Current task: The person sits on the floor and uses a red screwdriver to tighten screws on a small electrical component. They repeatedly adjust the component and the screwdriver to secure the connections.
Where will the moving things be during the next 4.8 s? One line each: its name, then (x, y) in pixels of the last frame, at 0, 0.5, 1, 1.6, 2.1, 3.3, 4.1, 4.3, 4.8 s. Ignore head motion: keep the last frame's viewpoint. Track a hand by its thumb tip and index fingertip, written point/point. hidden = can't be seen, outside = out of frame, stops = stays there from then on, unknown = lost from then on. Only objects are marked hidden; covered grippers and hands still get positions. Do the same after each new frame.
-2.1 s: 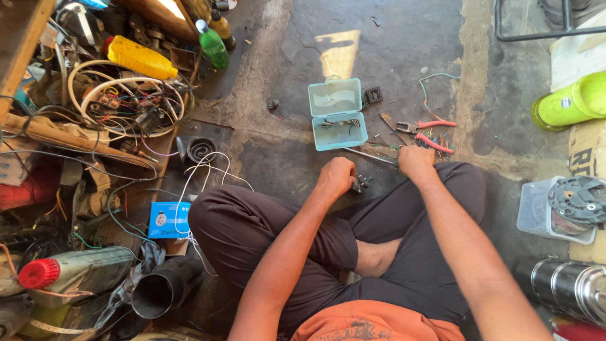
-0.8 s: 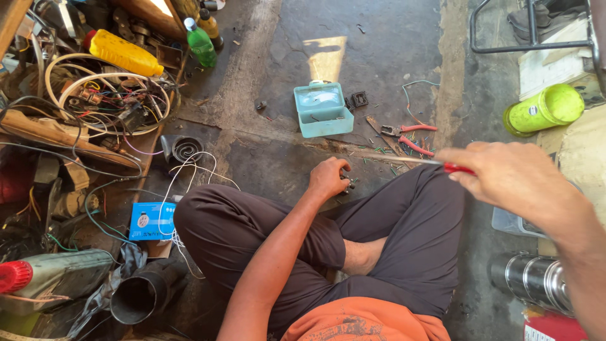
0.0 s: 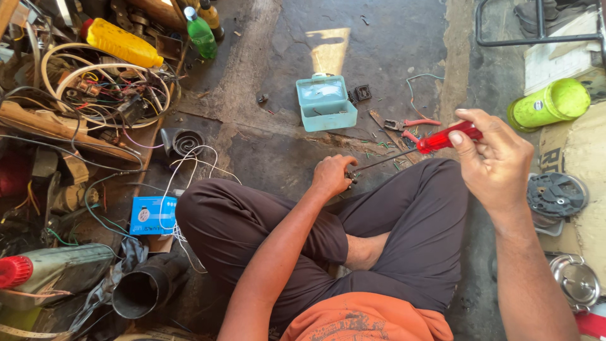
red-handled screwdriver: (422, 147) (419, 145) (416, 145) (417, 144) (410, 145) (413, 143) (409, 150) (412, 144) (410, 145)
right hand: (453, 132)/(461, 112) (445, 131)/(450, 112) (444, 129)/(449, 109) (444, 128)/(449, 108) (438, 135)/(439, 105) (436, 126)/(451, 101) (419, 129)/(431, 109) (441, 131)/(442, 105) (426, 129)/(441, 102)

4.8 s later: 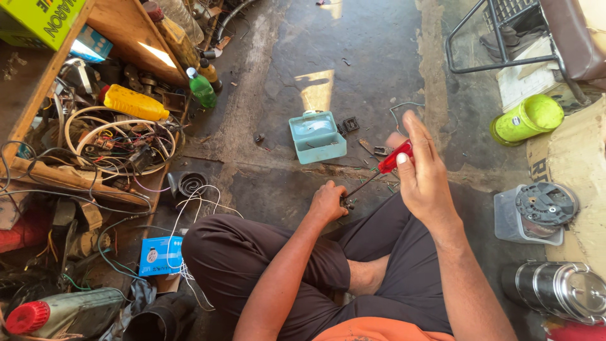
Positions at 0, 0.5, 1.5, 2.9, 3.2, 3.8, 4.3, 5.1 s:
right hand: (397, 153)/(405, 129) (407, 155)/(405, 133) (391, 152)/(396, 132) (389, 155)/(393, 132) (404, 145)/(405, 122) (399, 152)/(397, 128) (390, 155)/(393, 133) (403, 159)/(402, 134)

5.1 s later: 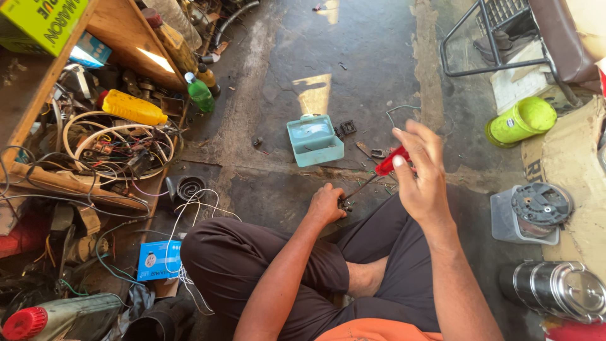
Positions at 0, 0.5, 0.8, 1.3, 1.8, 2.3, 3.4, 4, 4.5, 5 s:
red-handled screwdriver: (382, 170) (382, 168) (380, 170) (384, 178) (365, 182) (375, 179) (375, 182) (363, 184) (371, 183) (374, 185)
right hand: (400, 160)/(398, 135) (395, 157)/(399, 133) (389, 156)/(391, 139) (410, 170)/(398, 161) (393, 174)/(384, 167) (408, 176)/(398, 168) (384, 180)/(394, 173) (392, 176)/(377, 172) (401, 175)/(393, 169) (387, 181)/(398, 180)

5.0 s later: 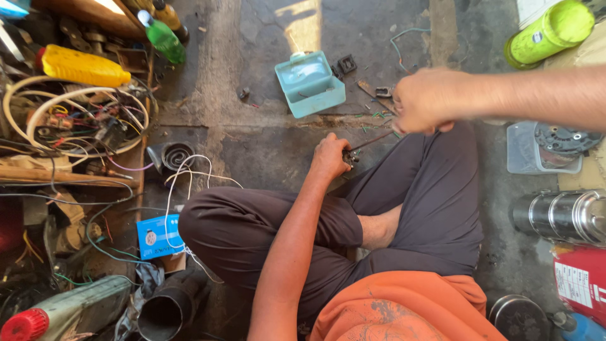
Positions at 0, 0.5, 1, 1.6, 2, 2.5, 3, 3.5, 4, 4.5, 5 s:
red-handled screwdriver: (389, 133) (387, 133) (404, 122) (395, 129) (386, 133) (399, 126) (385, 139) (372, 128) (417, 133) (427, 124) (422, 127)
left hand: (349, 168)/(348, 149) (349, 168)/(350, 149) (349, 170)/(349, 149) (349, 169)/(349, 149) (350, 170)/(348, 149) (349, 170)/(349, 149) (349, 169)/(348, 149) (350, 167)/(350, 148) (360, 158)/(360, 152) (345, 162)/(356, 156) (345, 162)/(357, 155)
right hand: (405, 127)/(419, 123) (424, 124)/(400, 124) (415, 128)/(407, 120) (433, 122)/(403, 119) (432, 126)/(423, 113) (404, 120)/(432, 121) (429, 132)/(421, 122) (389, 113)/(386, 102) (463, 75)/(453, 95) (480, 58)/(467, 84) (468, 65)/(459, 89)

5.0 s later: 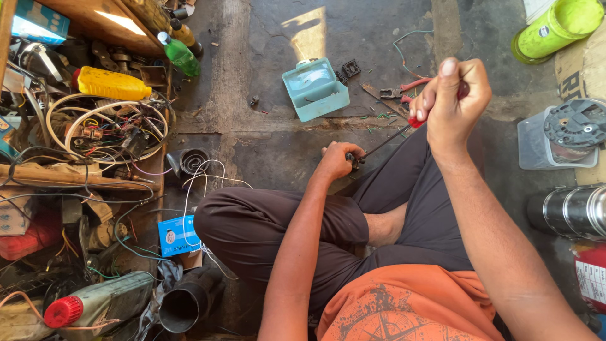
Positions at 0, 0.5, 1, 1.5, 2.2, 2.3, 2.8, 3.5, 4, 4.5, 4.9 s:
red-handled screwdriver: (413, 123) (402, 140) (400, 135) (409, 136) (407, 137) (404, 132) (397, 140) (390, 140) (386, 139) (400, 137) (403, 138)
left hand: (351, 162)/(362, 155) (353, 162)/(362, 157) (355, 172)/(361, 152) (356, 172)/(359, 153) (356, 171)/(358, 153) (356, 171)/(359, 153) (356, 171)/(360, 158) (363, 166)/(361, 157) (365, 163)/(365, 158) (361, 165)/(360, 158) (360, 165)/(361, 159)
right hand: (451, 64)/(446, 86) (433, 95)/(432, 107) (403, 115)/(411, 98) (422, 128)/(441, 113) (422, 139)/(443, 129) (410, 141)/(430, 125) (402, 137)/(424, 128) (413, 139)/(416, 132) (415, 123)/(392, 124) (417, 140)/(406, 114) (408, 137)/(427, 126)

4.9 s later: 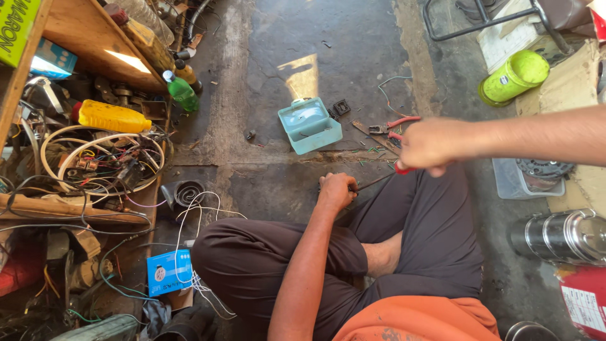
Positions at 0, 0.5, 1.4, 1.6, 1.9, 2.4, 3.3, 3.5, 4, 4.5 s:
red-handled screwdriver: (399, 169) (389, 172) (393, 168) (389, 169) (384, 176) (388, 173) (390, 171) (396, 168) (386, 175) (379, 173)
right hand: (404, 167)/(420, 157) (426, 171)/(396, 165) (402, 168)/(415, 156) (405, 169)/(402, 151) (416, 164)/(397, 159) (425, 170)/(398, 154) (422, 163)/(399, 158) (407, 167)/(413, 158) (420, 173)/(406, 166) (412, 166)/(389, 152)

